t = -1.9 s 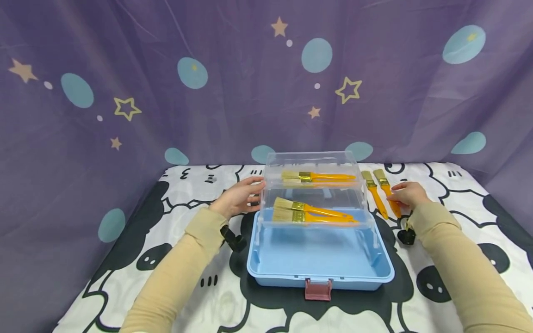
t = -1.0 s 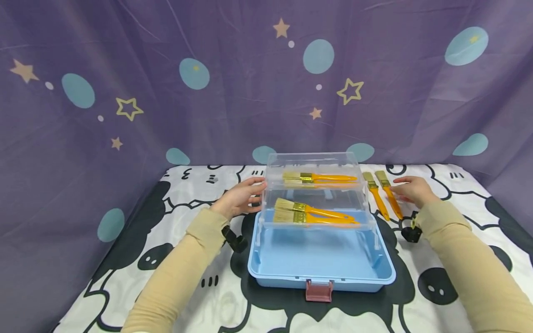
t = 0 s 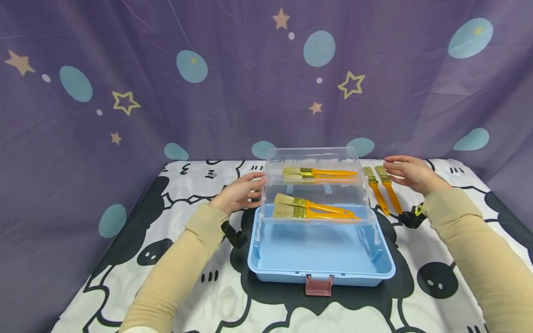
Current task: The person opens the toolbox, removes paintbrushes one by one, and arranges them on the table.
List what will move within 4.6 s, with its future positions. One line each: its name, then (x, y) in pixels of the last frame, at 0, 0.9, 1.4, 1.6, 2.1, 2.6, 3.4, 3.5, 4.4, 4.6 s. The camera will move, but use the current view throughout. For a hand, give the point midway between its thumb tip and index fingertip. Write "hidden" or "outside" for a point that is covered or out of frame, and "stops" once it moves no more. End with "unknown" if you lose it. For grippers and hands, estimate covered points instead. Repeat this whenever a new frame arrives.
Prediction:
right hand: (375, 160) (363, 143) (358, 135) (354, 132) (336, 135) (321, 157) (313, 175) stops

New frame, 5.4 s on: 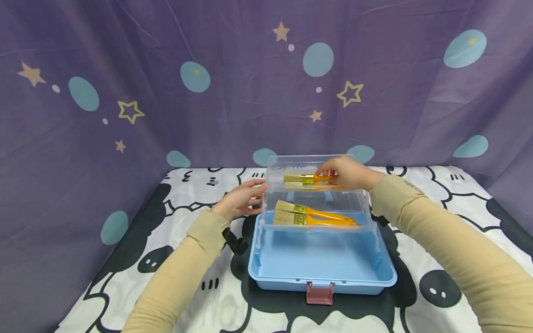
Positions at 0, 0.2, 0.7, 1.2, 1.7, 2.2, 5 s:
orange-handled paintbrush: (321, 179) (321, 177) (321, 165) (327, 160) (339, 147) (346, 149) hidden
right hand: (314, 181) (317, 177) (321, 167) (325, 164) (335, 152) (341, 151) unknown

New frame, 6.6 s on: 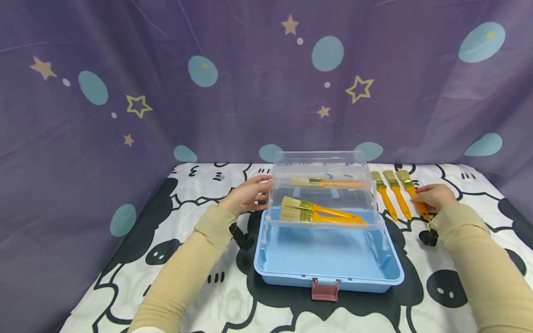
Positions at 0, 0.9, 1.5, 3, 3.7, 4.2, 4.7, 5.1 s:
right hand: (408, 196) (407, 195) (410, 187) (382, 158) (369, 137) (342, 146) (325, 162) (321, 170)

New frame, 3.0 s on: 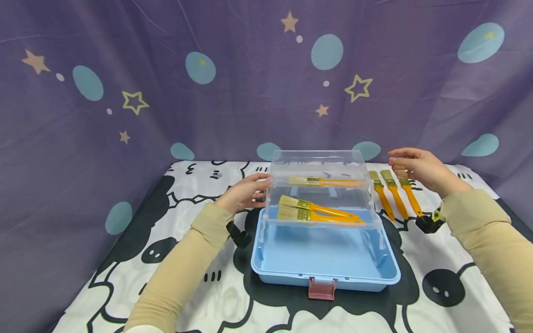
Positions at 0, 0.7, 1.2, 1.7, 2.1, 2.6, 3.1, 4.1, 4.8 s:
right hand: (380, 157) (368, 136) (340, 145) (324, 161) (319, 169) (316, 174) (318, 176) stops

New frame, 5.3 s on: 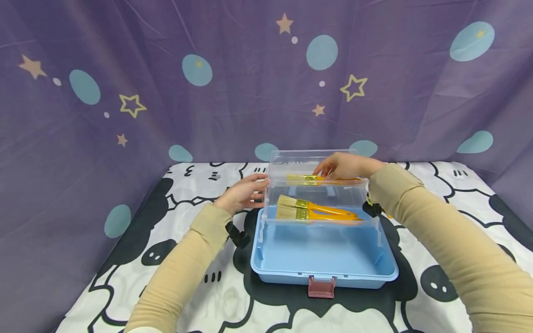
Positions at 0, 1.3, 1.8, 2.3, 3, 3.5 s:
orange-handled paintbrush: (323, 179) (322, 173) (323, 168) (324, 163) (327, 155) (331, 159)
right hand: (314, 177) (312, 169) (312, 164) (315, 160) (319, 150) (323, 153)

